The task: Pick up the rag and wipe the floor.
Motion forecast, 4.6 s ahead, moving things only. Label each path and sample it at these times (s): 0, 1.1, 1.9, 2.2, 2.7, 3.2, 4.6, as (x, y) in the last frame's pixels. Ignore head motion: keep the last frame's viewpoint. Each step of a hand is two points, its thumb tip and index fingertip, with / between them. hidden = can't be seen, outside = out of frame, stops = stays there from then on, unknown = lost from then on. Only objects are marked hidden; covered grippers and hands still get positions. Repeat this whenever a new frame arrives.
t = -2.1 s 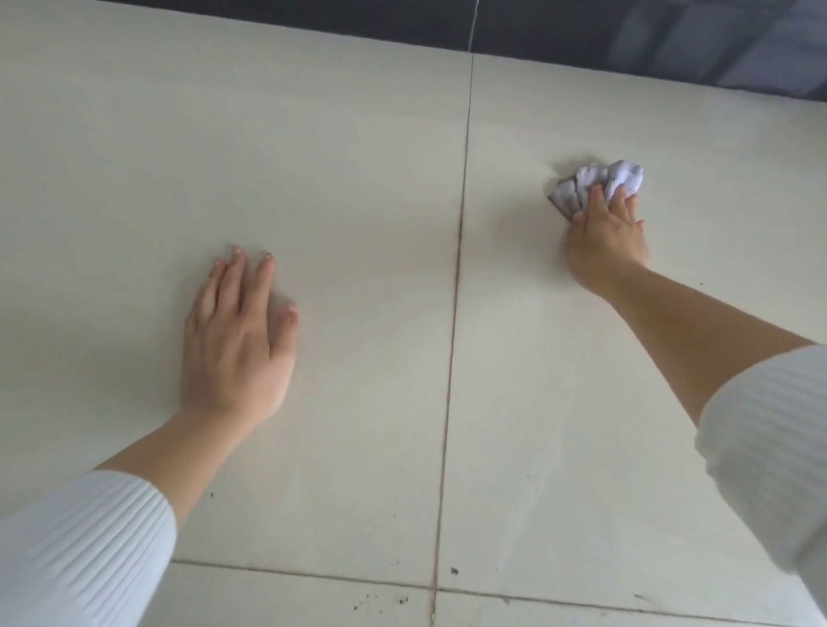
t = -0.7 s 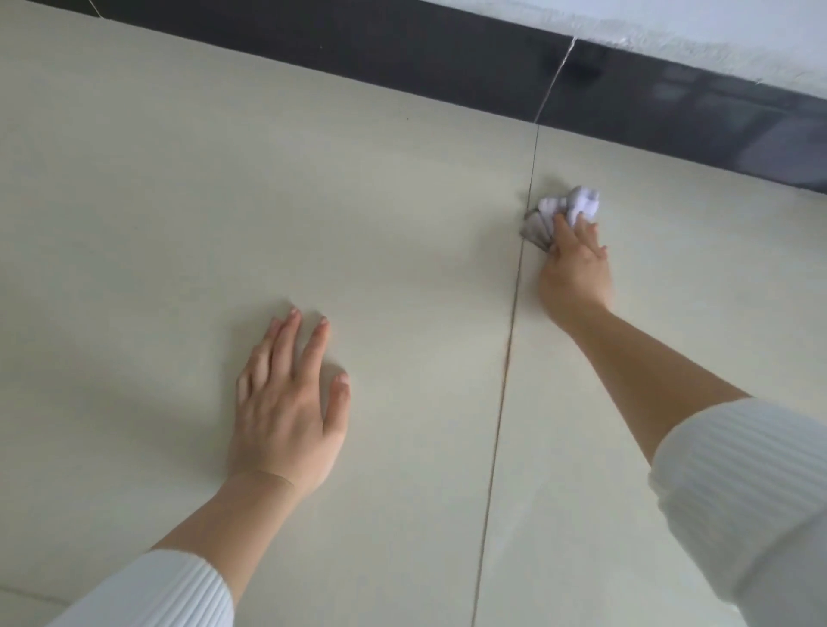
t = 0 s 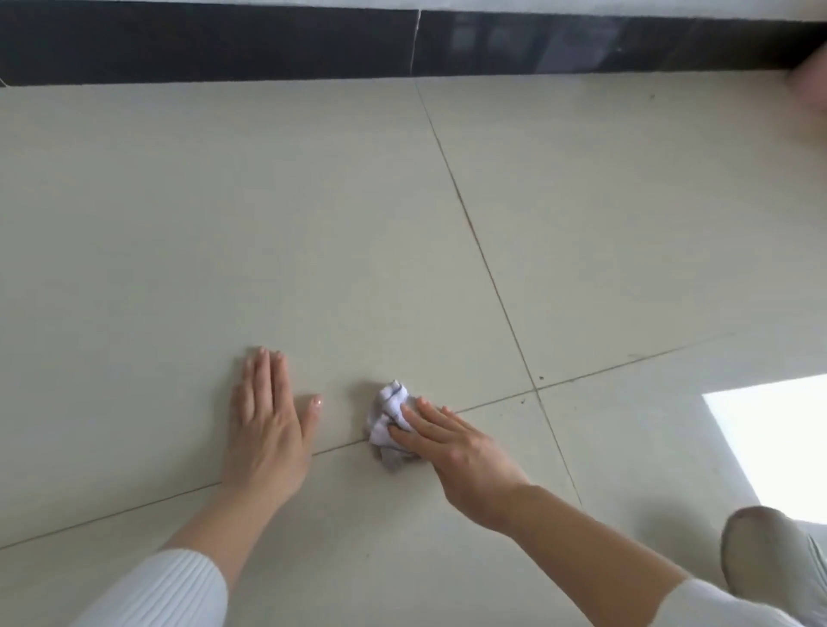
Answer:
crumpled pale lavender rag: (392, 424) (438, 528) (458, 620) (486, 489) (345, 589) (421, 362) (401, 361)
left hand: (313, 399)/(274, 365) (339, 451)/(292, 412) (343, 533)/(308, 477) (322, 558)/(285, 496) (245, 572)/(188, 533) (229, 578)/(168, 543) (200, 567)/(164, 525)
right hand: (444, 454)/(391, 424) (493, 555)/(446, 537) outside/(462, 622) (534, 520)/(489, 489) (400, 598)/(348, 592) (449, 399)/(411, 358) (447, 398)/(404, 362)

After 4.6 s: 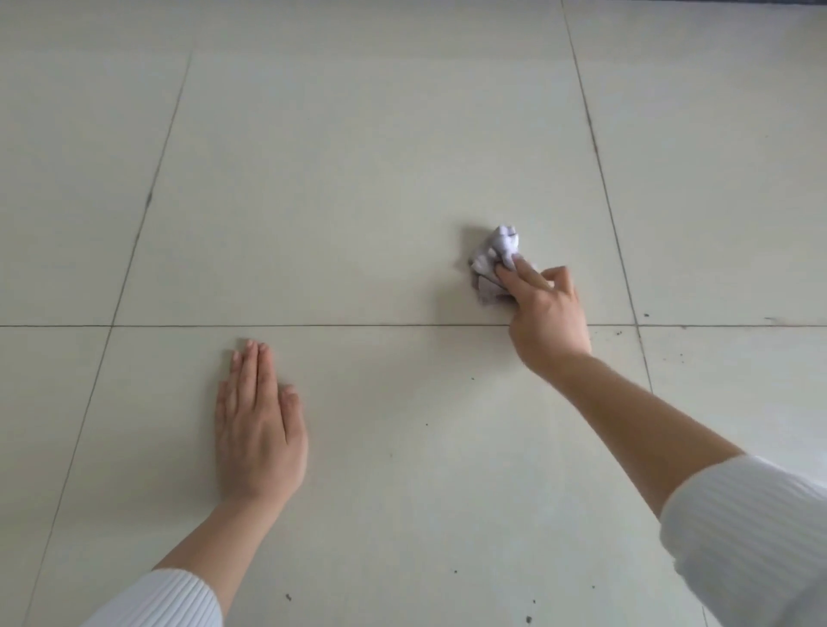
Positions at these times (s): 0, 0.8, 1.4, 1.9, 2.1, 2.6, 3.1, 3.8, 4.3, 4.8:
crumpled pale lavender rag: (494, 264) (512, 210) (570, 139) (461, 164) (564, 88) (416, 120) (337, 131) (323, 156) (333, 320) (409, 191)
left hand: (284, 387)/(262, 350) (344, 293)/(317, 250) (344, 209)/(307, 178) (341, 208)/(307, 183) (340, 211)/(306, 184) (341, 212)/(307, 186) (341, 212)/(307, 185) (335, 204)/(309, 178) (227, 274)/(206, 244) (222, 281)/(202, 247)
right hand: (533, 309)/(496, 267) (527, 245)/(514, 206) (567, 182)/(565, 145) (503, 176)/(469, 156) (558, 124)/(560, 89) (443, 140)/(421, 122) (379, 151)/(345, 139) (368, 164)/(323, 157) (393, 321)/(335, 313) (433, 230)/(407, 187)

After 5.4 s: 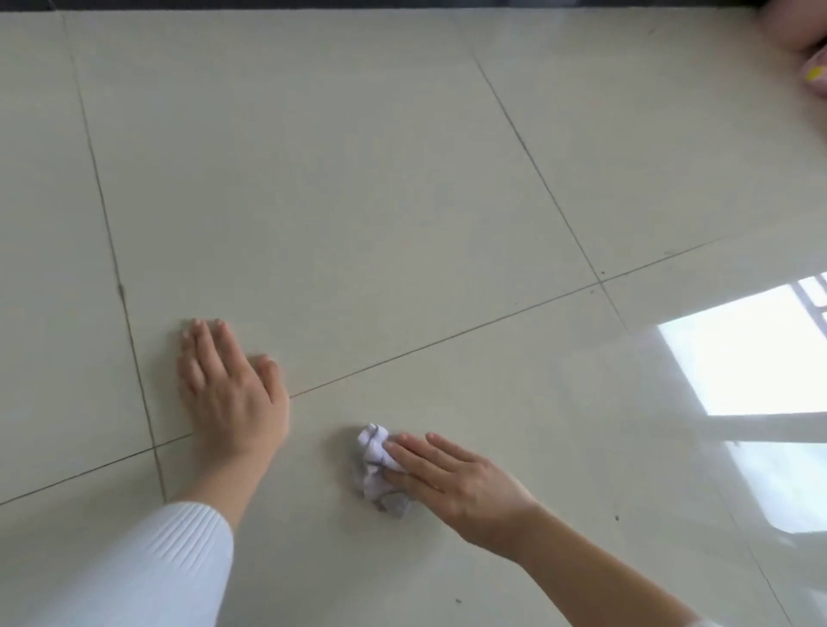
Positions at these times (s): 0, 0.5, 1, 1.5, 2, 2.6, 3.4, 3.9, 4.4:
crumpled pale lavender rag: (379, 468) (516, 259) (400, 562) (433, 400) (350, 501) outside (283, 417) (223, 342) (356, 204)
left hand: (253, 359)/(215, 330) (257, 387)/(224, 354) (273, 492)/(242, 446) outside/(177, 581) (175, 614)/(102, 575) (146, 610)/(107, 566) (156, 479)/(116, 429) (114, 384)/(78, 343) (87, 330)/(52, 297)
right hand: (435, 467)/(394, 459) (539, 295)/(515, 256) (451, 567)/(402, 565) (466, 448)/(433, 395) (418, 497)/(357, 500) outside (349, 411)/(291, 413) (273, 366)/(227, 352) (375, 221)/(356, 206)

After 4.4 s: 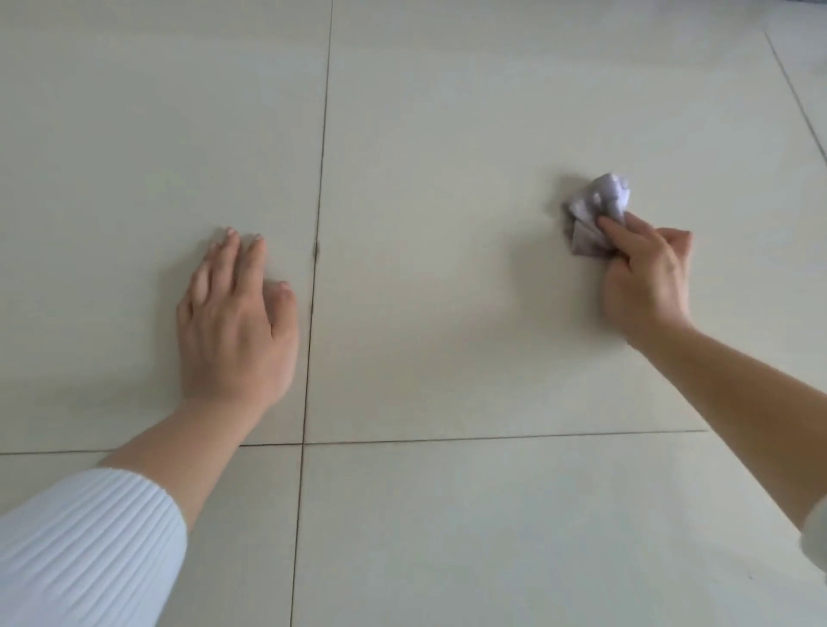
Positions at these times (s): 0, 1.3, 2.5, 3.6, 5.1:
crumpled pale lavender rag: (597, 215) (379, 260) (296, 550) (269, 433) outside
left hand: (277, 285)/(255, 241) (288, 291)/(261, 247) (68, 441)/(58, 378) (65, 453)/(62, 387) outside
right hand: (621, 242)/(592, 217) (438, 253)/(382, 263) (389, 566)/(312, 544) (330, 482)/(267, 439) outside

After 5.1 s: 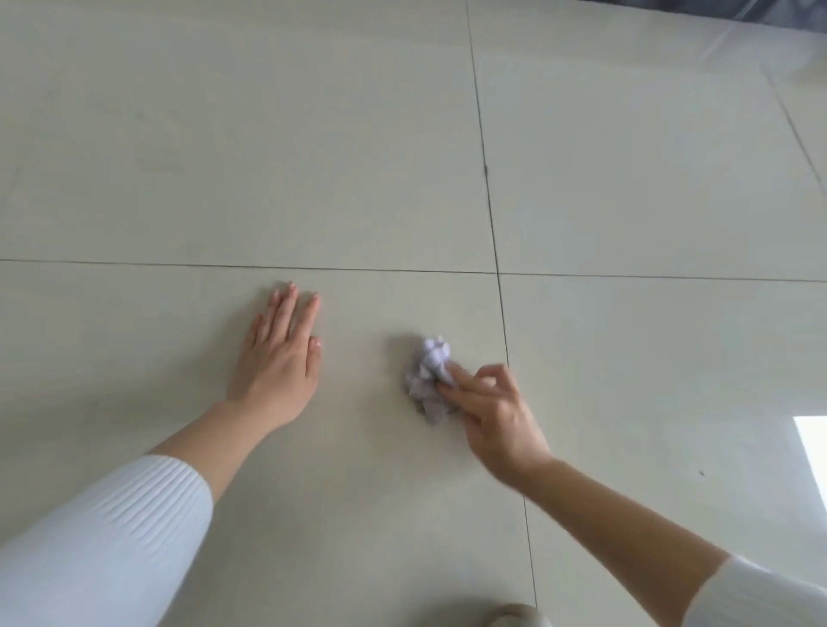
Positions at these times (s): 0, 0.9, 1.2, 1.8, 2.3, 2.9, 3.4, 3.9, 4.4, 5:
crumpled pale lavender rag: (430, 379) (316, 338) (264, 580) (414, 278) (477, 192) (406, 170) (340, 131) (453, 91) (276, 122) (381, 53)
left hand: (312, 338)/(309, 296) (243, 393)/(241, 352) (238, 392)/(229, 351) (248, 368)/(235, 325) (266, 266)/(248, 235) (255, 193)/(232, 171) (261, 192)/(235, 170) (262, 195)/(237, 175) stops
right hand: (474, 403)/(429, 380) (370, 375)/(311, 346) (331, 555)/(275, 572) (439, 317)/(414, 272) (486, 220)/(476, 198) (440, 197)/(413, 174) (358, 166)/(339, 139) (463, 120)/(453, 97) (306, 154)/(282, 134) (384, 89)/(378, 56)

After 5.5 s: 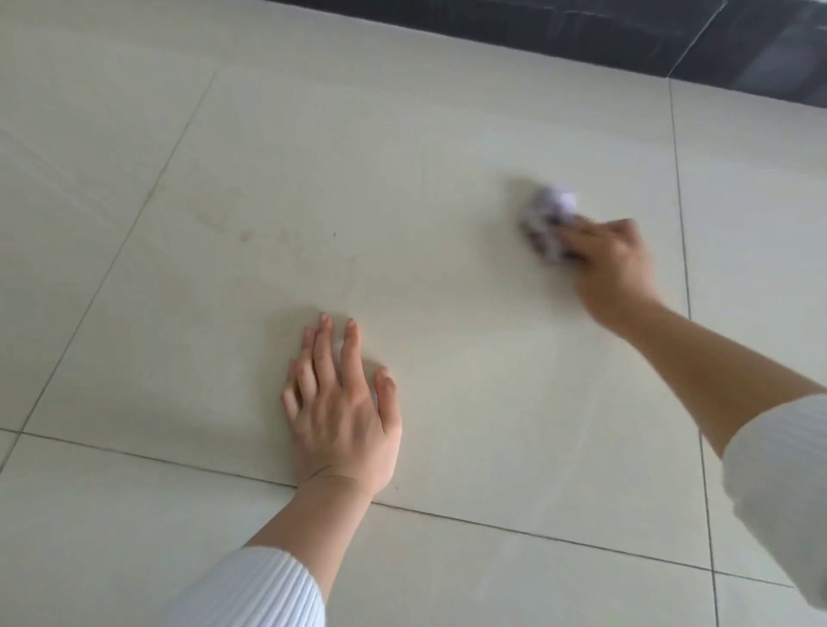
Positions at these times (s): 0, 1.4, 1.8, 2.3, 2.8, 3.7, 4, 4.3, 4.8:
crumpled pale lavender rag: (550, 224) (577, 443) outside (560, 466) outside outside outside (517, 471) outside
left hand: (377, 374)/(348, 330) (322, 580)/(302, 508) outside/(290, 568) outside/(179, 598) outside/(182, 589) outside/(182, 612) outside outside/(129, 608) outside/(77, 546)
right hand: (577, 249)/(544, 223) (609, 516)/(577, 431) outside (593, 531)/(564, 449) outside outside outside (544, 542)/(519, 467) outside

